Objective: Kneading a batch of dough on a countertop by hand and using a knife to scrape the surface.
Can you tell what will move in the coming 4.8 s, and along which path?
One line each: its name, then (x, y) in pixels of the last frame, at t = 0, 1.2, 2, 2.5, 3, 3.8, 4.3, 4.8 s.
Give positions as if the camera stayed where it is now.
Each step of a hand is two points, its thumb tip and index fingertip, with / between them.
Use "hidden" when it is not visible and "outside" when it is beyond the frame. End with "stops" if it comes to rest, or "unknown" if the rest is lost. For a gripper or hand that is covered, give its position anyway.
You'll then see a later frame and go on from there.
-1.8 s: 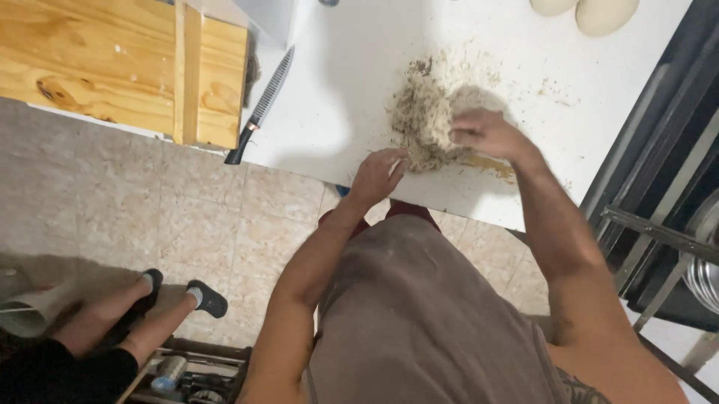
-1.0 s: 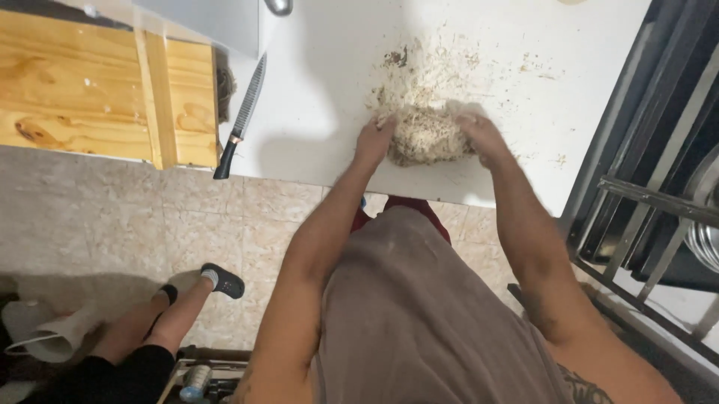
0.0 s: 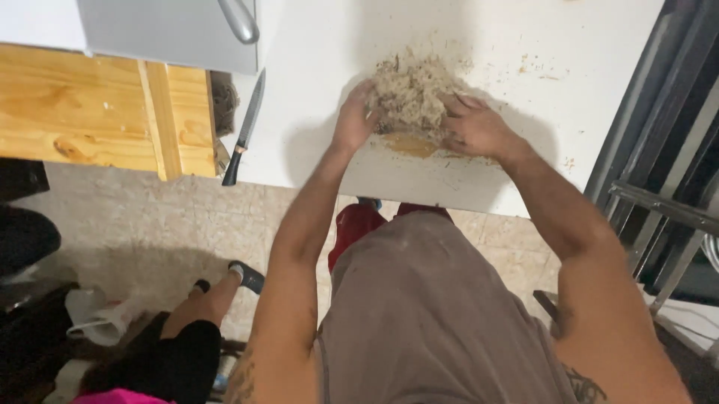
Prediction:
shaggy speckled dough: (412, 99) (422, 96) (418, 104) (419, 81) (429, 108) (424, 102) (421, 116) (426, 51)
left hand: (379, 111)/(374, 84) (381, 101)/(372, 91) (419, 117)/(418, 91) (402, 43)/(393, 42) (425, 102)/(421, 102) (416, 72)/(406, 82) (411, 136)/(413, 131) (417, 38)/(413, 28)
right hand: (439, 143)/(441, 130) (498, 89)/(485, 79) (421, 97)/(427, 82) (440, 19)/(452, 39) (431, 98)/(427, 102) (441, 71)/(449, 86) (421, 128)/(428, 132) (427, 20)/(437, 24)

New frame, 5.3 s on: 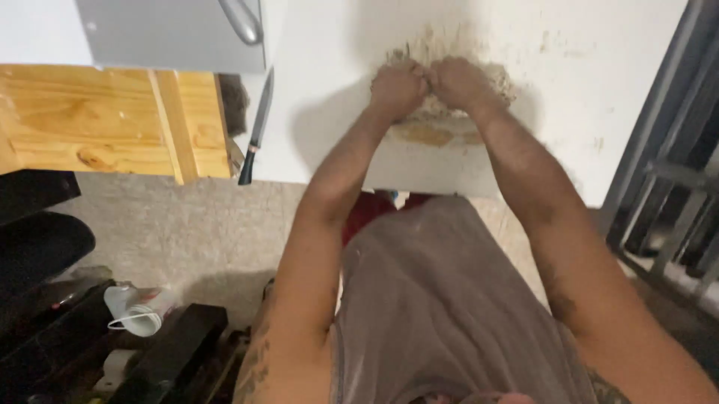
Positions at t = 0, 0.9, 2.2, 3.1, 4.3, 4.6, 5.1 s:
shaggy speckled dough: (438, 92) (441, 82) (416, 96) (416, 81) (414, 81) (410, 84) (397, 100)
left hand: (426, 100)/(419, 88) (419, 80)/(419, 73) (410, 163)/(408, 133) (420, 167)/(426, 144) (416, 171)/(423, 151) (420, 166)/(425, 147) (416, 166)/(419, 147)
right hand: (427, 95)/(433, 100) (427, 76)/(442, 79) (414, 53)/(420, 56) (409, 8)/outside (405, 52)/(416, 43) (398, 56)/(406, 48) (407, 87)/(413, 86)

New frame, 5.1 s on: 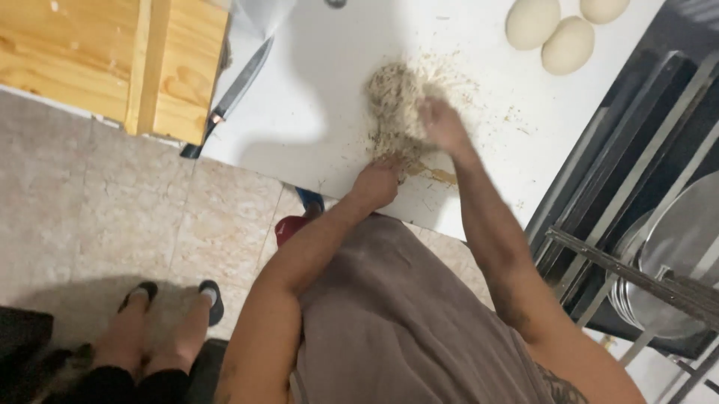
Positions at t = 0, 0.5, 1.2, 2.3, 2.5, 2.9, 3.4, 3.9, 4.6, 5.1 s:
shaggy speckled dough: (401, 110) (401, 107) (396, 136) (411, 109) (410, 112) (416, 138) (414, 100) (416, 109) (411, 111) (425, 97)
left hand: (394, 179)/(399, 161) (398, 181)/(400, 168) (396, 182)/(400, 171) (399, 176)/(397, 172) (396, 174)/(404, 155) (395, 196)/(403, 171) (391, 180)/(404, 159) (394, 177)/(393, 180) (342, 165)/(348, 155) (384, 127)/(374, 109)
right hand: (425, 103)/(422, 104) (418, 120)/(423, 119) (385, 132)/(390, 116) (440, 91)/(438, 90) (419, 44)/(423, 55) (411, 152)/(422, 169) (427, 40)/(431, 51) (435, 48)/(438, 50) (417, 123)/(412, 104) (432, 143)/(434, 105)

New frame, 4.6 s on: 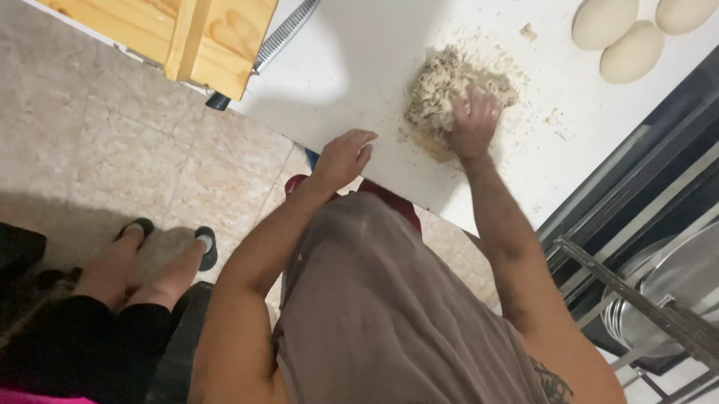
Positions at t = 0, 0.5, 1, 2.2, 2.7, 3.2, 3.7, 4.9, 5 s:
shaggy speckled dough: (452, 95) (474, 85) (482, 63) (490, 97) (458, 119) (464, 119) (511, 100) (462, 118) (468, 115)
left hand: (372, 144)/(378, 134) (424, 110)/(416, 88) (483, 21)/(474, 9) (464, 75)/(465, 62) (459, 86)/(454, 86) (451, 89)/(430, 93) (494, 106)/(507, 77) (437, 115)/(445, 93) (432, 101)/(434, 78)
right hand: (456, 110)/(455, 88) (471, 135)/(482, 94) (535, 60)/(504, 36) (540, 58)/(540, 46) (466, 123)/(464, 107) (491, 129)/(488, 115) (493, 124)/(528, 89) (471, 144)/(475, 131) (507, 154)/(509, 138)

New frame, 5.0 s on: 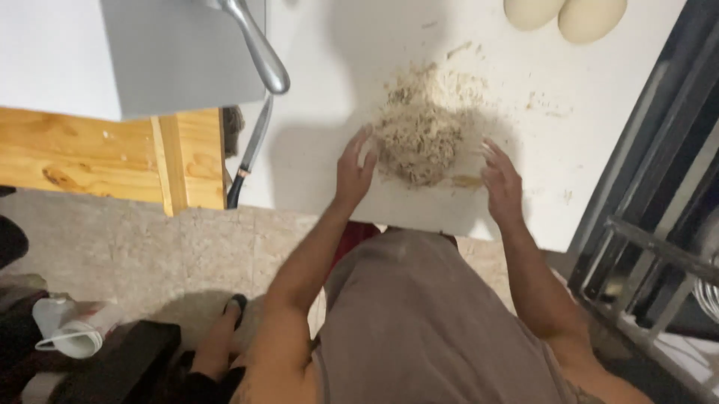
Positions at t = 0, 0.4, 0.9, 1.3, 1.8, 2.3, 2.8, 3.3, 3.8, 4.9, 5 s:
shaggy speckled dough: (419, 144) (426, 118) (428, 142) (439, 119) (428, 124) (436, 107) (427, 139) (438, 123) (427, 145) (421, 149) (426, 109)
left hand: (380, 145)/(376, 125) (413, 101)/(399, 89) (405, 147)/(407, 132) (422, 110)/(407, 89) (414, 134)/(411, 115) (414, 92)/(402, 82) (409, 153)/(400, 123) (437, 105)/(410, 86) (411, 148)/(405, 127) (424, 152)/(420, 136) (426, 104)/(422, 91)
right hand: (473, 163)/(474, 147) (471, 99)/(450, 86) (451, 154)/(455, 137) (484, 106)/(460, 92) (442, 148)/(444, 128) (492, 98)/(458, 87) (444, 155)/(453, 129) (484, 99)/(460, 86) (455, 152)/(455, 132) (422, 150)/(424, 133) (431, 99)/(430, 89)

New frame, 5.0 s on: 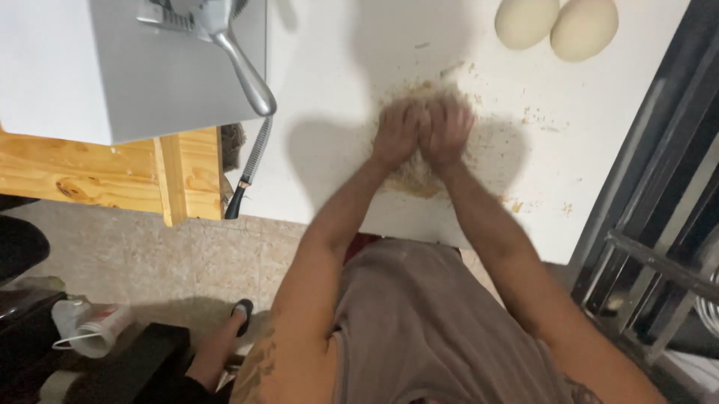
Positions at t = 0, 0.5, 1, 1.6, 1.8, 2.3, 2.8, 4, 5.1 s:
shaggy speckled dough: (424, 132) (427, 178) (424, 173) (429, 121) (429, 157) (424, 166) (425, 142) (429, 166) (437, 140)
left hand: (423, 128)/(419, 115) (407, 163)/(410, 157) (414, 192)/(409, 174) (418, 85)/(413, 70) (414, 146)/(410, 139) (415, 154)/(411, 150) (411, 153)/(413, 135) (409, 191)/(421, 182) (417, 157)/(411, 157)
right hand: (427, 123)/(427, 114) (449, 183)/(440, 178) (424, 194)/(432, 181) (428, 71)/(441, 69) (437, 158)/(441, 149) (429, 151)/(428, 149) (421, 158)/(439, 129) (436, 191)/(439, 182) (426, 152)/(432, 153)

